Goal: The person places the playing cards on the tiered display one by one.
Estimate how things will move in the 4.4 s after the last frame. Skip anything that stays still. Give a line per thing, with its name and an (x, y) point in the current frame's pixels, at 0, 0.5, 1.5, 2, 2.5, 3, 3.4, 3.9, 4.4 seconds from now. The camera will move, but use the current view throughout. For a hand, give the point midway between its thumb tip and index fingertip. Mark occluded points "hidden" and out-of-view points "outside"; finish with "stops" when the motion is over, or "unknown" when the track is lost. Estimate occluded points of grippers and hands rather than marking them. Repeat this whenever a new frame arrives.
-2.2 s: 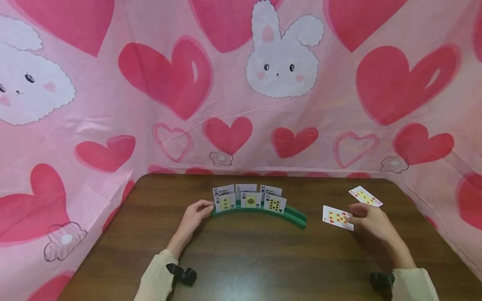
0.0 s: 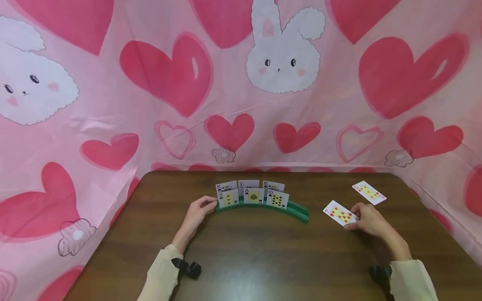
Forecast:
seven of hearts playing card: (340, 215) (342, 215) (353, 191) (354, 185) (350, 180) (347, 176) (336, 174) (326, 177) (316, 181)
right hand: (350, 223) (355, 217) (366, 195) (368, 186) (366, 182) (360, 174) (352, 173) (340, 176) (330, 180)

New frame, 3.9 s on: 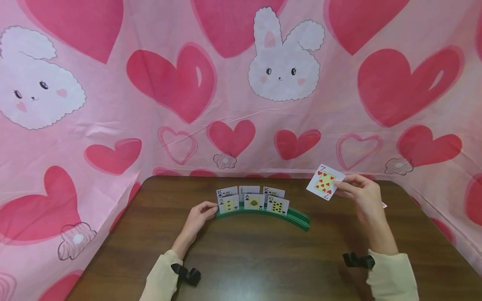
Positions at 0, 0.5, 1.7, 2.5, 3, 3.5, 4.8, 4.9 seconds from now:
seven of hearts playing card: (325, 182) (316, 187) (301, 197) (300, 200) (299, 201) stops
right hand: (340, 182) (329, 186) (313, 196) (310, 199) (309, 200) (308, 204) (357, 193) (361, 193)

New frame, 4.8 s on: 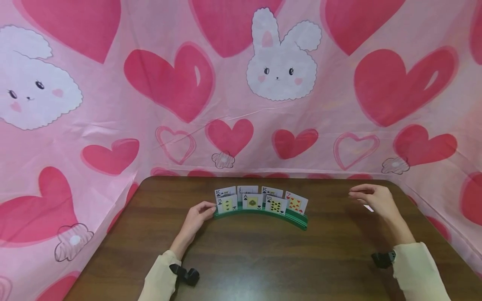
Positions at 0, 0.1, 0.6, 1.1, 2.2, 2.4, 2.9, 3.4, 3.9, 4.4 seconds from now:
five of diamonds playing card: (366, 202) (366, 202) (366, 202) (366, 202) (365, 201) (367, 200) (371, 199) (375, 197) (366, 192) (362, 186)
right hand: (354, 192) (359, 192) (374, 191) (380, 199) (377, 203) (380, 201) (383, 203) (385, 198) (377, 195) (373, 190)

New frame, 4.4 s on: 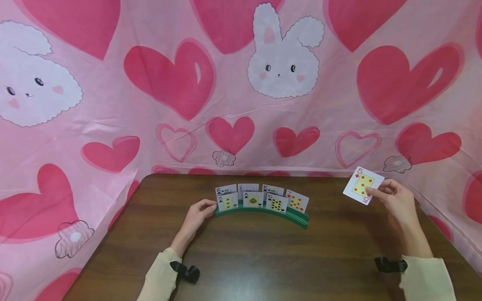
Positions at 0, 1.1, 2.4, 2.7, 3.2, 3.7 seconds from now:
five of diamonds playing card: (364, 186) (334, 193) (306, 211) (304, 211) stops
right hand: (375, 189) (346, 198) (315, 214) (313, 214) stops

